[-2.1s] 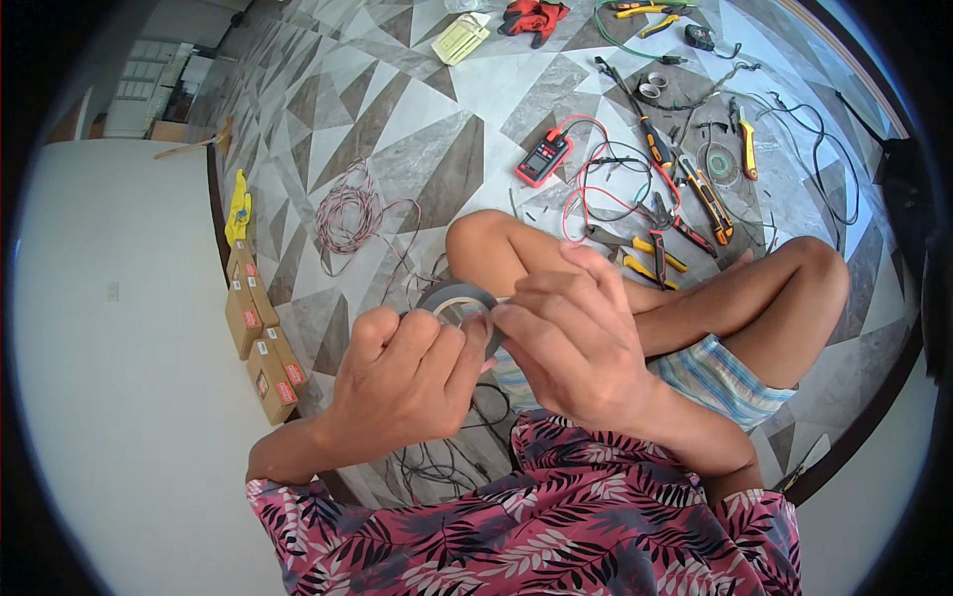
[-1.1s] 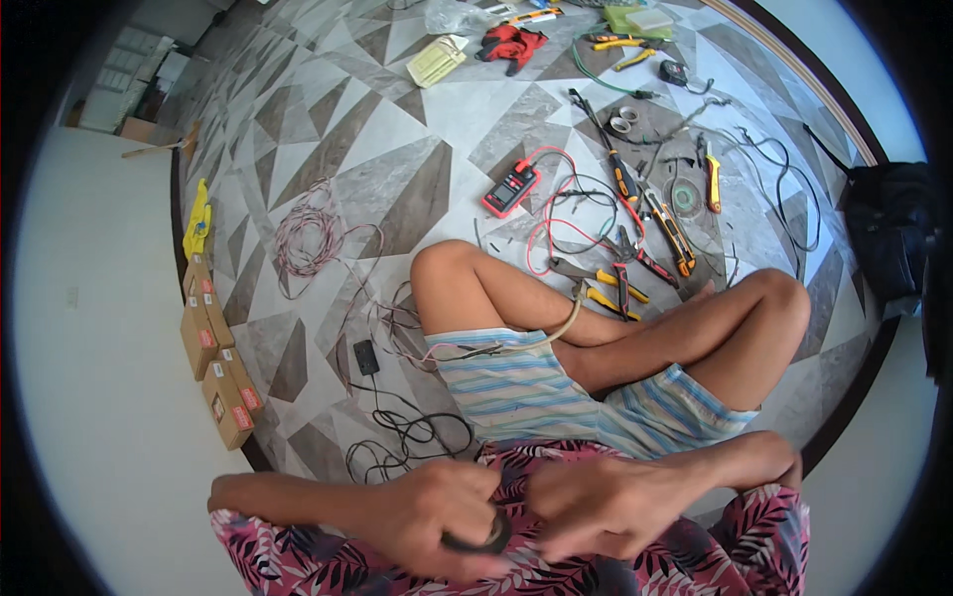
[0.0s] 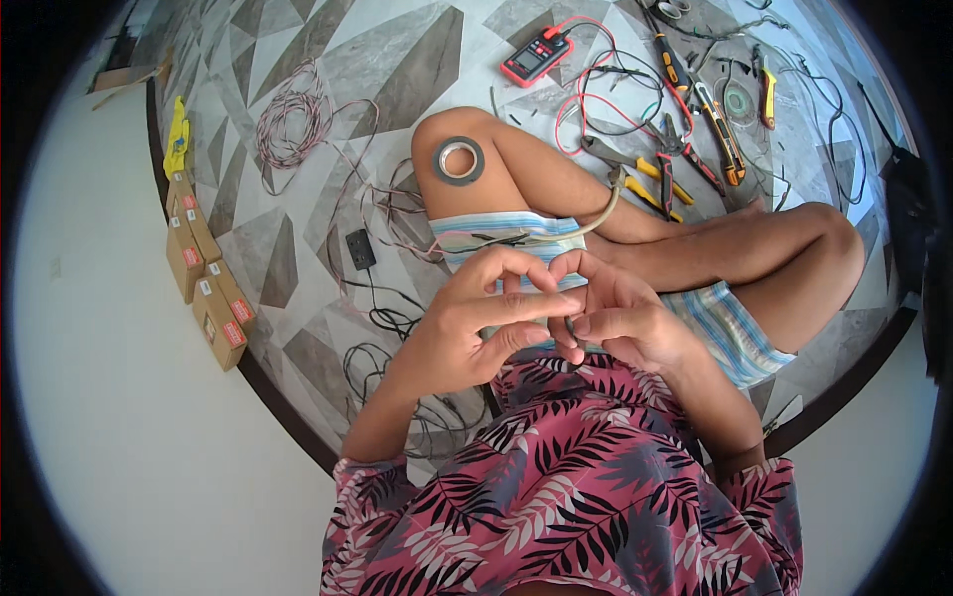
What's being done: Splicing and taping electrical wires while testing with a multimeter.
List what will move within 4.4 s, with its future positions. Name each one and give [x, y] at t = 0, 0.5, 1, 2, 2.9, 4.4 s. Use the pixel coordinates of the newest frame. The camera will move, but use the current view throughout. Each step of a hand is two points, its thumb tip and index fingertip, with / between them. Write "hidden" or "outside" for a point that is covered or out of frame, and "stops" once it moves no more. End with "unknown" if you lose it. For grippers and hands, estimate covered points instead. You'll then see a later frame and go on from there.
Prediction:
strip of black tape: [573, 328] [545, 351] [541, 343] [517, 301] [521, 302] [527, 295]
beige cable spliced to pink wires: [551, 238] [551, 238] [551, 238] [536, 256] [530, 254] [540, 248]
left hand: [549, 335]/[575, 297] [514, 361]/[516, 357] [504, 299]/[501, 282] [498, 267]/[502, 256] [493, 270]/[500, 249] [498, 260]/[508, 252]
right hand: [577, 335]/[549, 283] [548, 373]/[533, 329] [547, 350]/[547, 337] [513, 286]/[509, 286] [515, 273]/[513, 276] [515, 267]/[511, 270]

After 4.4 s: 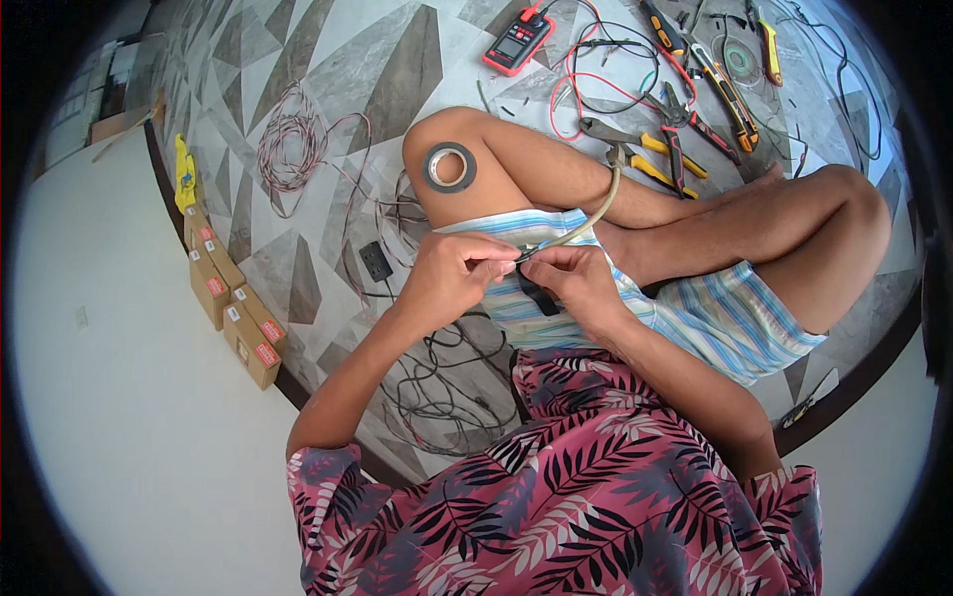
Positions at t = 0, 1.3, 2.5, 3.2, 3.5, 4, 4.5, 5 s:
strip of black tape: [539, 295] [543, 270] [534, 262] [510, 218] [513, 223] [520, 226] [513, 226] [529, 253]
left hand: [505, 263]/[515, 253] [515, 270]/[519, 266] [510, 261]/[511, 249] [518, 240]/[477, 178] [516, 245]/[492, 194] [523, 268]/[500, 231] [531, 255]/[527, 225] [534, 253]/[524, 246]
right hand: [523, 268]/[520, 270] [578, 255]/[553, 230] [547, 259]/[533, 248] [534, 264]/[553, 248] [538, 269]/[536, 258] [547, 254]/[548, 245] stops

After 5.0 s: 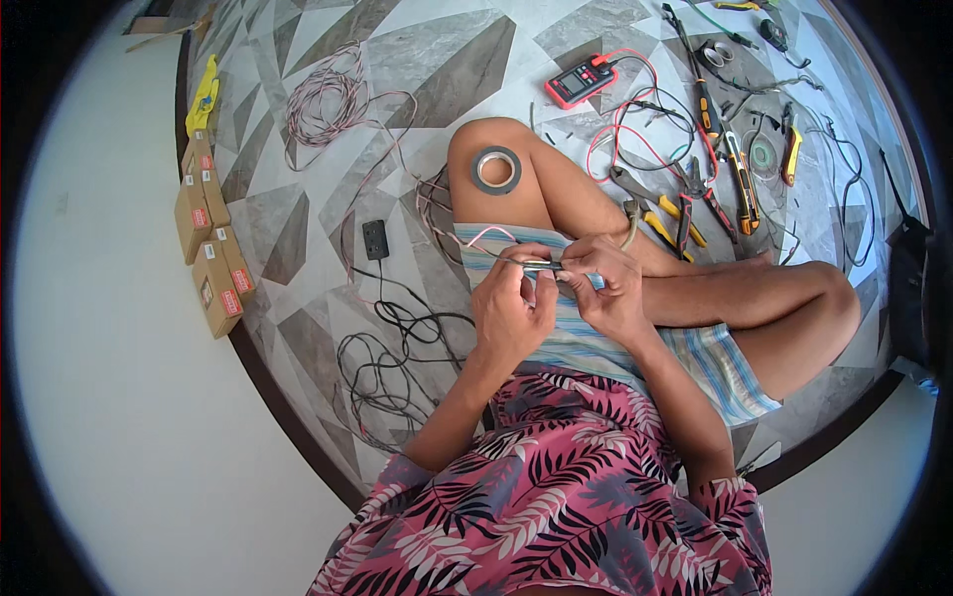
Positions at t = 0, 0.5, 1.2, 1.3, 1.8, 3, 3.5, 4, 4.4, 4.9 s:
strip of black tape: [545, 268] [551, 264] [554, 255] [547, 257] [552, 263] [539, 267] [552, 259] [557, 260] [567, 240] [590, 235]
beige cable spliced to pink wires: [566, 267] [569, 261] [579, 248] [575, 250] [574, 253] [569, 252] [576, 256] [580, 256] [576, 245] [593, 250]
left hand: [549, 269]/[542, 260] [544, 264]/[543, 255] [548, 266]/[540, 236] [547, 264]/[534, 229] [555, 274]/[549, 264] [511, 260]/[510, 241] [545, 252]/[542, 224] [552, 251]/[551, 232] [572, 248]/[571, 232] [591, 247]/[588, 243]
right hand: [560, 272]/[569, 269] [564, 270]/[572, 264] [573, 255]/[578, 251] [567, 256]/[572, 252] [571, 259]/[574, 255] [563, 257]/[563, 250] [569, 258]/[566, 250] [569, 272]/[588, 245] [582, 245]/[592, 236] [595, 244]/[603, 230]

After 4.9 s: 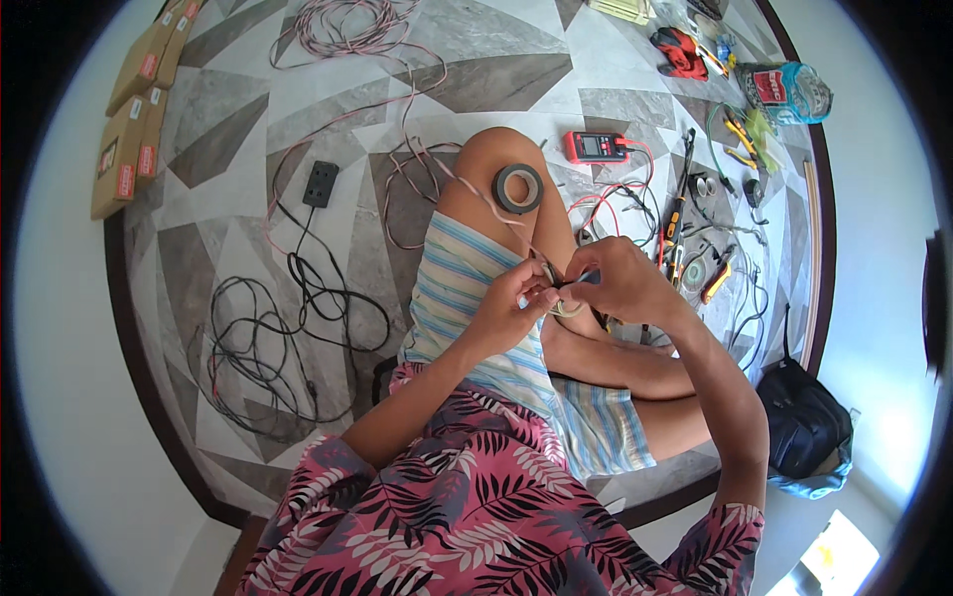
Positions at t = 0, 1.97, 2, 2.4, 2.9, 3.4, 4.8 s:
strip of black tape: [563, 282] [546, 287] [544, 286] [540, 289] [565, 279] [558, 280] [554, 277]
right hand: [571, 292]/[578, 282] [563, 267]/[567, 221] [564, 263]/[569, 217] [561, 308]/[551, 265] [577, 324]/[578, 299] [569, 292]/[578, 278] [568, 279]/[568, 258]

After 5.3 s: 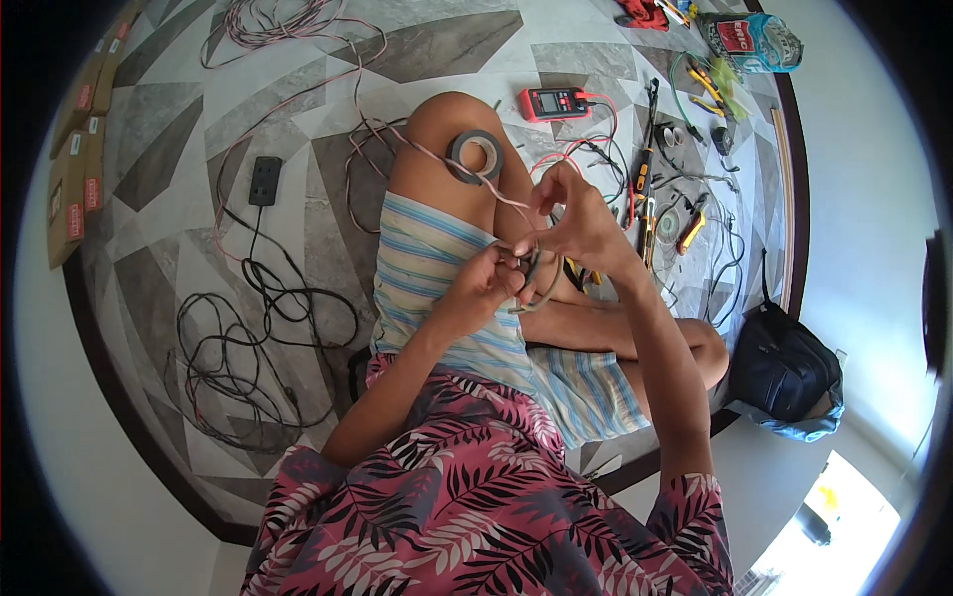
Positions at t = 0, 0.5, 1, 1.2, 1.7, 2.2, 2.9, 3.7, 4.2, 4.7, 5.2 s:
left hand: [521, 274]/[521, 270] [525, 273]/[514, 262] [536, 279]/[529, 265] [540, 277]/[526, 259] [541, 279]/[527, 256] [534, 263]/[546, 255] [531, 262]/[534, 252] [512, 260]/[506, 240] [518, 276]/[498, 261] [525, 275]/[534, 255] [513, 266]/[520, 253]
right hand: [516, 236]/[546, 198] [550, 207]/[566, 207] [534, 282]/[527, 260] [538, 272]/[543, 245] [544, 261]/[532, 231] [573, 267]/[558, 255] [543, 264]/[549, 247] [545, 251]/[544, 241] [529, 251]/[526, 222] [554, 221]/[565, 220] [524, 252]/[533, 253]

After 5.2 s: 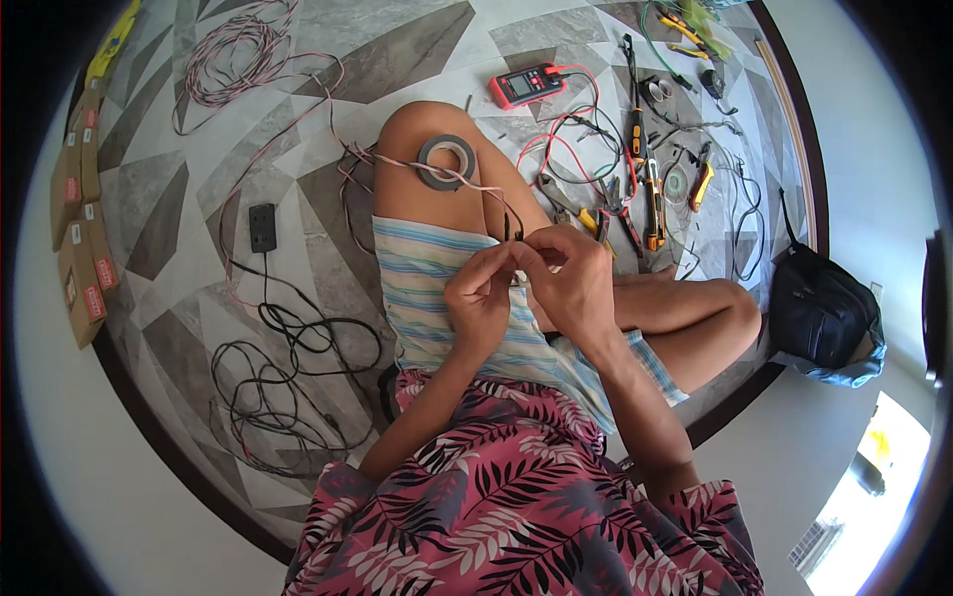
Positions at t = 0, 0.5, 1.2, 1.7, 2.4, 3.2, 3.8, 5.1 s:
strip of black tape: [518, 252] [512, 253] [481, 263] [473, 261] [472, 273] [455, 263] [444, 273] [433, 301]
beige cable spliced to pink wires: [520, 276] [514, 280] [509, 277] [504, 275] [501, 279] [488, 271] [476, 278] [477, 311]
left hand: [514, 263]/[518, 249] [504, 260]/[489, 247] [470, 263]/[478, 254] [415, 266]/[404, 266] [478, 262]/[485, 227] [434, 270]/[442, 246] [420, 280]/[419, 253] [447, 295]/[451, 278]
right hand: [520, 248]/[530, 246] [519, 241]/[514, 243] [487, 282]/[496, 259] [506, 282]/[505, 266] [501, 285]/[502, 275] [495, 283]/[494, 266] [485, 290]/[485, 272] [572, 171]/[564, 163]

